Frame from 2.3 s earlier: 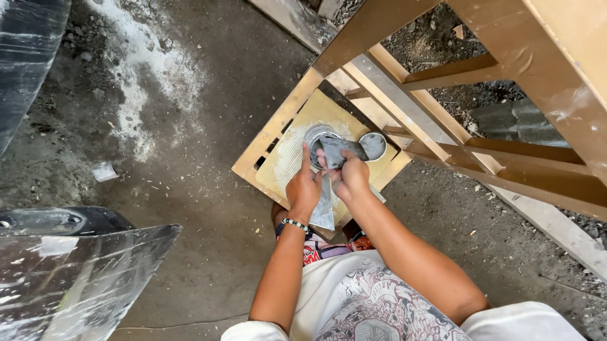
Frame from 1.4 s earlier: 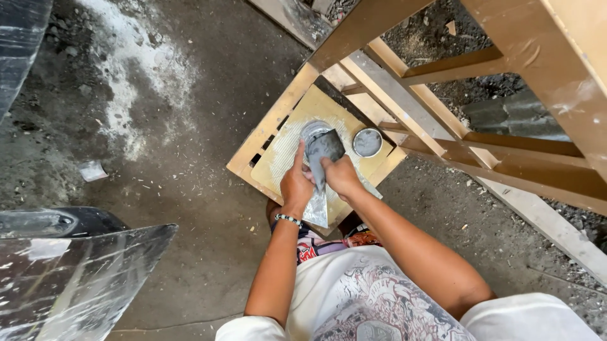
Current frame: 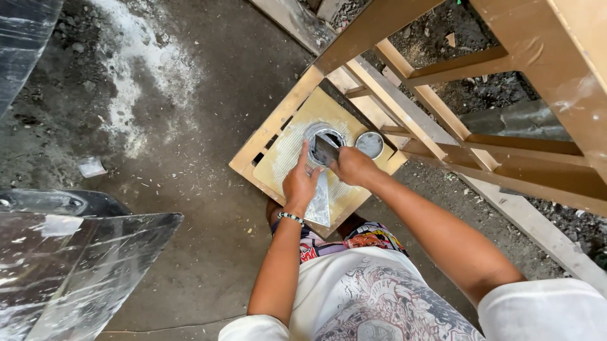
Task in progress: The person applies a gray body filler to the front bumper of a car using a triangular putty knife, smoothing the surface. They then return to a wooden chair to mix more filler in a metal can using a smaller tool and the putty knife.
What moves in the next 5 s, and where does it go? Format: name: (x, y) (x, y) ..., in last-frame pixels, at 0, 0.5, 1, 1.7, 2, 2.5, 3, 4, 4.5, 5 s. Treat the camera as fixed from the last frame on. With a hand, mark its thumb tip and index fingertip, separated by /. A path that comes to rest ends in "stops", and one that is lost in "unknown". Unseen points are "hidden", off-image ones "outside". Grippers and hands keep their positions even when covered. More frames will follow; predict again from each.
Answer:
dark metal putty scraper: (326, 152) (324, 152) (323, 152) (334, 147) (348, 153) (358, 159) (373, 160) (363, 214) (365, 219) (365, 205)
light gray triangular putty knife: (319, 203) (320, 204) (320, 203) (323, 204) (318, 205) (318, 198) (327, 208) (345, 214) (326, 195) (311, 182)
left hand: (320, 171)/(305, 140) (322, 171)/(306, 141) (322, 170)/(304, 140) (320, 170)/(302, 145) (307, 183)/(305, 181) (308, 188)/(313, 184) (325, 191)/(334, 192) (333, 178)/(334, 188) (314, 167)/(317, 174) (299, 179)/(293, 178)
right hand: (330, 165)/(344, 165) (333, 164)/(341, 163) (333, 161)/(340, 161) (345, 161)/(353, 158) (352, 160)/(358, 162) (360, 166)/(358, 174) (384, 161)/(374, 177) (368, 209)/(356, 220) (375, 217)/(366, 227) (368, 219)/(373, 214)

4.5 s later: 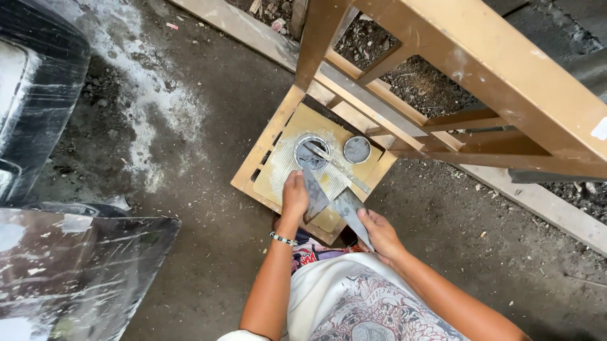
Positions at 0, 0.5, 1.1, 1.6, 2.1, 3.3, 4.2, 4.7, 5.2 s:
dark metal putty scraper: (353, 214) (347, 198) (337, 194) (337, 179) (341, 160) (322, 152) (327, 152) (327, 156) (323, 146)
light gray triangular putty knife: (315, 196) (296, 184) (302, 216) (326, 244) (290, 189) (309, 184) (308, 183) (312, 184) (314, 182)
flat stirring stick: (340, 168) (340, 168) (340, 168) (310, 152) (281, 138) (288, 121) (289, 135) stops
left hand: (299, 171)/(304, 178) (284, 182)/(280, 183) (291, 223)/(285, 216) (335, 201)/(317, 178) (295, 141)/(287, 129) (304, 147)/(294, 133) stops
right hand: (361, 210)/(355, 222) (350, 211)/(356, 205) (343, 208)/(342, 193) (352, 178)/(347, 174) (345, 169)/(348, 154) (339, 160)/(332, 148) (334, 163)/(340, 156) (330, 168)/(336, 163) (328, 161)/(340, 162)

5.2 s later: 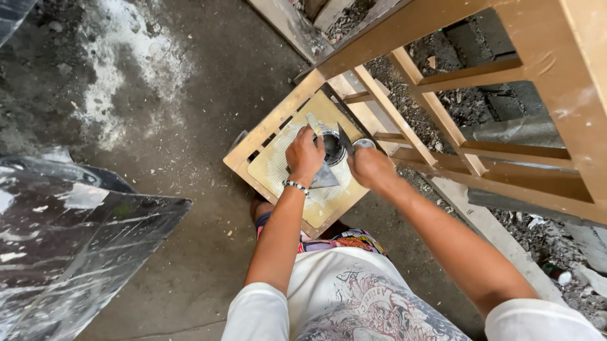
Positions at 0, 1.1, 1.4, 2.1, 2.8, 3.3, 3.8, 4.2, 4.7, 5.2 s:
dark metal putty scraper: (345, 142) (342, 145) (344, 155) (355, 146) (342, 148) (338, 160) (322, 180) (344, 163) (349, 161) (337, 158)
light gray triangular putty knife: (325, 176) (326, 175) (324, 178) (315, 191) (319, 201) (317, 201) (320, 203) (318, 207) (325, 215) (322, 220)
left hand: (320, 135)/(314, 125) (320, 136)/(312, 127) (322, 139)/(315, 134) (318, 153)/(308, 135) (331, 170)/(307, 136) (325, 172)/(305, 137) (317, 173)/(303, 140) (325, 175)/(303, 147) (326, 181)/(312, 163) (321, 185)/(304, 171)
right hand: (349, 159)/(358, 162) (344, 158)/(351, 174) (345, 160)/(340, 172) (356, 154)/(356, 174) (340, 152)/(344, 166) (337, 169)/(337, 185) (336, 198)/(338, 197) (349, 182)/(356, 176) (348, 165)/(340, 173) (338, 171)/(342, 182)

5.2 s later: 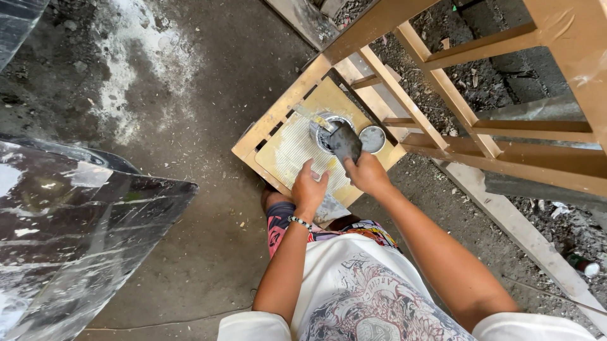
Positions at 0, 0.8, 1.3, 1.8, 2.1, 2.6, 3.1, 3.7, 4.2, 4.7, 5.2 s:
dark metal putty scraper: (344, 145) (343, 145) (353, 157) (364, 180) (361, 190) (367, 188) (355, 153) (375, 161) (373, 152) (374, 148) (373, 145)
light gray triangular putty knife: (330, 208) (327, 221) (317, 209) (341, 192) (344, 203) (322, 188) (291, 211) (316, 207) (316, 216) stops
left hand: (328, 173)/(311, 159) (334, 188)/(313, 178) (309, 211)/(311, 200) (331, 210)/(336, 206) (334, 210)/(337, 207) (302, 201)/(302, 182) (270, 212)/(275, 203) (297, 215)/(300, 204) (296, 224)/(299, 213) stops
right hand: (345, 159)/(349, 169) (348, 161)/(358, 164) (357, 172)/(369, 180) (378, 196)/(372, 178) (383, 202)/(370, 184) (385, 205)/(376, 182) (355, 161)/(348, 163) (375, 171)/(376, 184) (377, 160)/(376, 173) (380, 155)/(379, 158) (379, 150)/(376, 153)

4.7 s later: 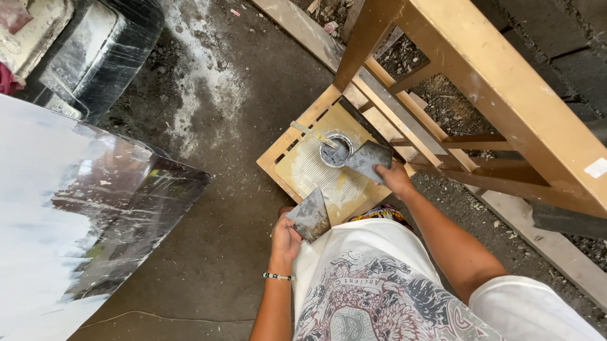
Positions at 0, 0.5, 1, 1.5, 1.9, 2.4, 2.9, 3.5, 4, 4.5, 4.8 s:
dark metal putty scraper: (369, 160) (367, 157) (383, 151) (369, 159) (374, 160) (373, 150) (370, 159) (366, 162) (365, 168) (347, 177) (336, 175)
light gray triangular putty knife: (310, 216) (312, 216) (311, 219) (315, 218) (318, 219) (321, 215) (319, 216) (325, 206) (327, 198) (317, 202) (315, 201)
left hand: (291, 220)/(295, 211) (293, 220)/(297, 211) (292, 224)/(296, 214) (296, 223)/(299, 214) (298, 222)/(299, 217) (300, 218)/(302, 212) (298, 219)/(301, 212) (325, 168)/(327, 171) (324, 161)/(332, 171) (316, 165)/(325, 169) (316, 163)/(320, 162)
right hand: (374, 167)/(375, 170) (372, 162)/(371, 165) (384, 155)/(384, 158) (372, 162)/(365, 164) (375, 163)/(369, 165) (376, 159)/(381, 164) (368, 170)/(373, 180) (366, 172)/(371, 181) (360, 177)/(365, 190) (344, 187)/(352, 205) (336, 183)/(343, 186)

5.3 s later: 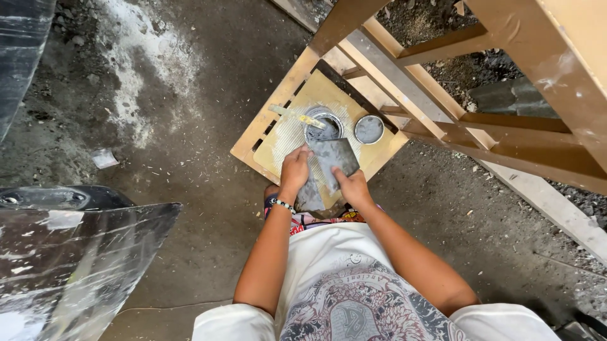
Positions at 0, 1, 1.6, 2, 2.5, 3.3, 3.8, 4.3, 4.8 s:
dark metal putty scraper: (335, 161) (327, 165) (322, 163) (319, 162) (317, 162) (330, 160) (342, 158) (325, 163) (313, 160)
light gray triangular putty knife: (309, 193) (304, 186) (301, 175) (298, 170) (298, 172) (312, 194) (320, 199) (310, 199) (307, 198)
left hand: (305, 149)/(308, 146) (305, 139)/(304, 131) (305, 128)/(306, 129) (305, 128)/(305, 131) (304, 129)/(304, 134) (310, 144)/(305, 136) (314, 150)/(305, 137) (308, 152)/(303, 136) (306, 152)/(306, 135)
right hand: (334, 169)/(335, 175) (322, 173)/(324, 188) (320, 176)/(323, 177) (315, 173)/(317, 171) (313, 173)/(315, 168) (329, 169)/(331, 169) (341, 171)/(341, 175) (333, 180)/(327, 157) (328, 176)/(322, 153)

